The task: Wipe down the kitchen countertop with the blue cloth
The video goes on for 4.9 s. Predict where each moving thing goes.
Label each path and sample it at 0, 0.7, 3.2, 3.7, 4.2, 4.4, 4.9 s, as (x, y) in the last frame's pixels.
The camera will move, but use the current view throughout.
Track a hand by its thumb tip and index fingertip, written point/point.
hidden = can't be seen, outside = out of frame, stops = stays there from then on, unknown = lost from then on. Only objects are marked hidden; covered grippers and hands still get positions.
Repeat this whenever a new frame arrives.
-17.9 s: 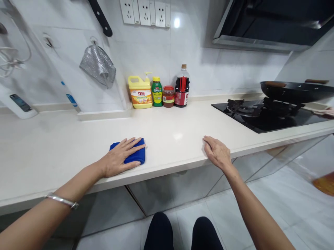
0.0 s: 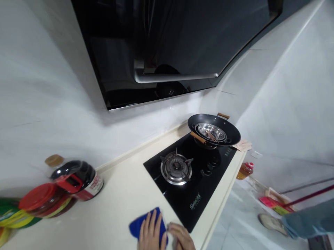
blue cloth: (148, 227) outside outside outside outside outside hidden
left hand: (160, 232)/(160, 215) (144, 246)/(146, 242) unknown
right hand: (176, 241)/(169, 230) (161, 236)/(159, 234) outside/(156, 239) outside outside outside unknown

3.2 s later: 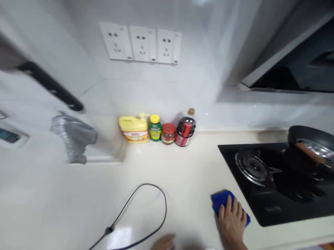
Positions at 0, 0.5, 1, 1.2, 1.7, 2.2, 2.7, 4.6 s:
blue cloth: (230, 209) (147, 193) (141, 196) (129, 190) (65, 214) outside outside hidden
right hand: (221, 207)/(229, 195) (144, 198)/(144, 183) (137, 200)/(135, 186) (125, 194)/(122, 181) (64, 208)/(62, 203) outside outside unknown

